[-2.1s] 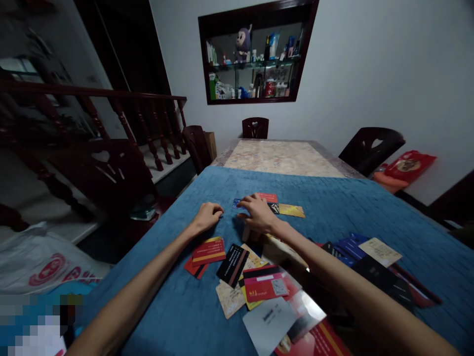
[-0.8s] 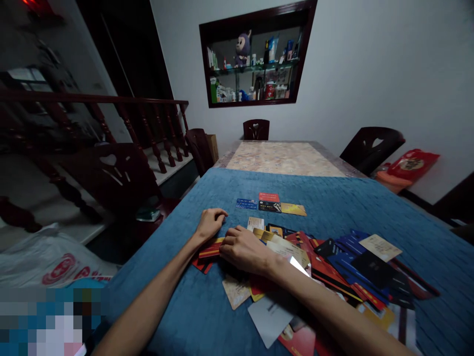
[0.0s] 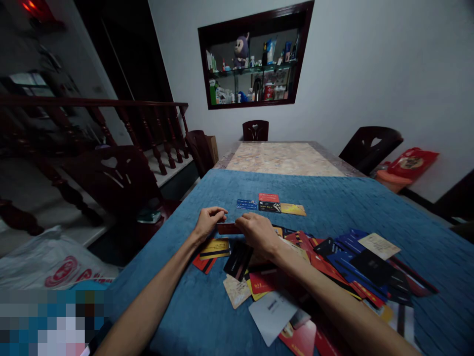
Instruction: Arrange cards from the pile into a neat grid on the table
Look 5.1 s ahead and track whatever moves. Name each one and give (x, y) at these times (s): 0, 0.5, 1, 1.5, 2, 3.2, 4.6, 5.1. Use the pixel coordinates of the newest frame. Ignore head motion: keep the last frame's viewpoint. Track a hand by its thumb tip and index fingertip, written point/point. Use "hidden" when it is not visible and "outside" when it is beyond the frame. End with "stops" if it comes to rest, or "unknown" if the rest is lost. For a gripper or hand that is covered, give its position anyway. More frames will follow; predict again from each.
red card with gold stripe: (229, 228) (233, 226) (237, 223) (240, 206) (245, 192) (247, 195) stops
left hand: (226, 212)/(228, 213) (230, 218)/(229, 217) (230, 219)/(229, 221) (231, 202)/(231, 202) (239, 187)/(239, 185) (243, 191)/(243, 190) stops
right hand: (240, 225)/(239, 229) (248, 226)/(243, 226) (251, 228)/(243, 218) (252, 206)/(247, 201) (256, 191)/(251, 186) (254, 192)/(254, 192) (260, 191)/(259, 189) (270, 197)/(266, 197)

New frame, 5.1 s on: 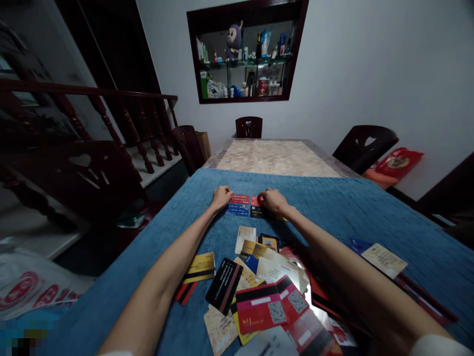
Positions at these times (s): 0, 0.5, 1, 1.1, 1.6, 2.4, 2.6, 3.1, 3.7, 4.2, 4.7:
gold card with black stripe: (200, 267) (200, 267) (200, 267) (200, 267) (200, 266) (200, 265) (199, 263) (202, 250) (204, 244) (207, 243) (208, 242)
left hand: (231, 193)/(233, 195) (221, 207)/(221, 210) (203, 253)/(207, 244) (200, 262)/(203, 250) (194, 283)/(198, 257) (194, 280)/(193, 262) (193, 280)/(194, 262) (194, 259)/(197, 254) (188, 253)/(200, 244) (196, 247)/(198, 242) (196, 247)/(199, 244)
right hand: (263, 201)/(258, 201) (263, 200)/(258, 200) (251, 204)/(247, 195) (245, 209)/(241, 199) (210, 273)/(209, 257) (206, 279)/(212, 272) (205, 275)/(212, 274) (219, 251)/(219, 257) (223, 247)/(218, 247) stops

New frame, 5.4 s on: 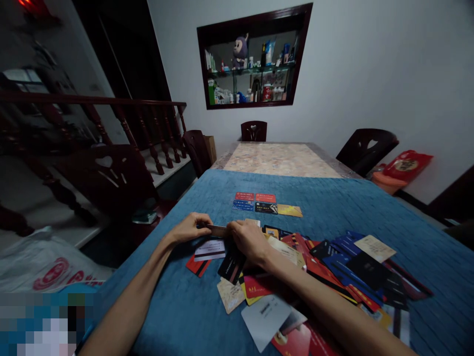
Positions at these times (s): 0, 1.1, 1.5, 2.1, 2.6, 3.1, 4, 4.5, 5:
gold card with black stripe: (218, 231) (219, 232) (224, 219) (260, 185) (265, 183) (267, 186) (267, 188) stops
left hand: (212, 232)/(211, 232) (210, 233)/(209, 234) (216, 220)/(214, 221) (250, 187)/(251, 180) (256, 185)/(257, 180) (258, 186)/(260, 182) (258, 189)/(261, 189) (255, 183)/(257, 184) (243, 193)/(244, 194)
right hand: (235, 231)/(228, 232) (236, 233)/(228, 233) (237, 220)/(230, 218) (270, 186)/(266, 181) (273, 184)/(270, 180) (275, 186)/(272, 183) (273, 189)/(271, 188) (273, 187)/(273, 182) (268, 191)/(264, 188)

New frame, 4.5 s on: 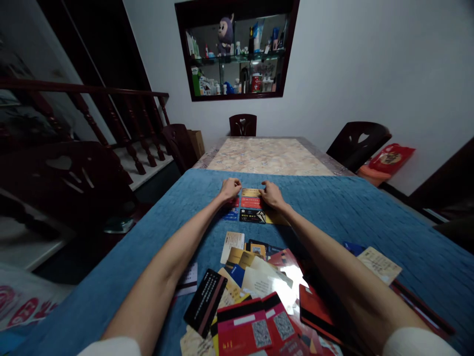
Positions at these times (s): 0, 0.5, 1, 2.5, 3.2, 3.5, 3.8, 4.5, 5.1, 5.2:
lavender card with black stripe: (188, 280) (188, 280) (188, 280) (192, 256) (204, 239) (207, 238) (207, 238) (207, 236) (224, 193) (226, 189)
left hand: (240, 187)/(242, 188) (223, 201)/(226, 202) (196, 228)/(202, 229) (195, 244)/(200, 245) (197, 239)/(202, 244) (195, 237)/(201, 237) (195, 238)/(201, 236) (196, 234)/(203, 228) (214, 191)/(219, 186) (217, 188)/(221, 182)
right hand: (261, 189)/(261, 184) (254, 197)/(250, 192) (226, 233)/(217, 229) (199, 266)/(197, 255) (213, 236)/(216, 247) (221, 236)/(216, 241) (222, 238)/(215, 237) (224, 237)/(215, 234) (236, 192)/(231, 186) (235, 189)/(233, 182)

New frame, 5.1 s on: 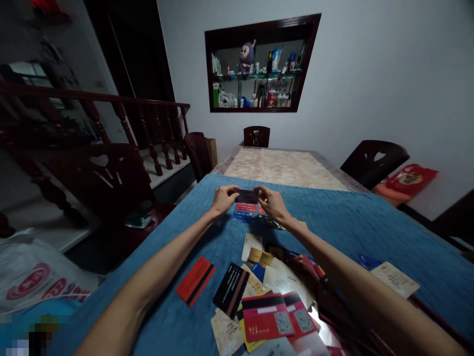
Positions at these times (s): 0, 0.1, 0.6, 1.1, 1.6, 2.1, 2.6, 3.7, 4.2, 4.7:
left hand: (237, 194)/(242, 190) (239, 192)/(243, 187) (241, 192)/(242, 188) (241, 194)/(243, 190) (241, 195)/(244, 192) (241, 195)/(244, 196) (236, 195)/(239, 197) (218, 222)/(221, 224) stops
right hand: (257, 197)/(252, 191) (256, 194)/(253, 188) (255, 193)/(253, 189) (255, 194)/(253, 191) (255, 196)/(255, 195) (255, 196)/(254, 196) (255, 197)/(253, 196) (217, 267)/(211, 259) (210, 292)/(192, 274) (208, 291)/(198, 275)

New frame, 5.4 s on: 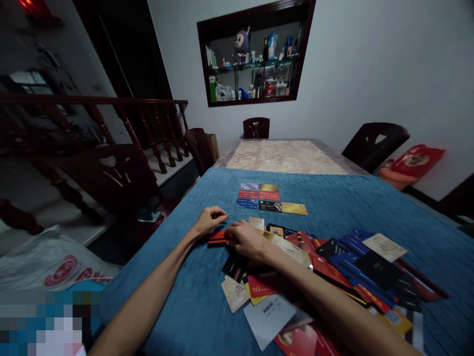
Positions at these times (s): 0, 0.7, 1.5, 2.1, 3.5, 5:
red card with black stripe: (218, 237) (225, 223) (227, 225) (228, 223) (268, 190) (269, 196)
left hand: (227, 218)/(227, 219) (223, 215)/(226, 220) (223, 219)/(223, 221) (223, 219)/(222, 222) (260, 186)/(261, 184) (262, 190)/(264, 193)
right hand: (229, 243)/(225, 239) (239, 224)/(234, 229) (243, 228)/(235, 227) (243, 228)/(236, 228) (278, 189)/(276, 183) (278, 194)/(276, 193)

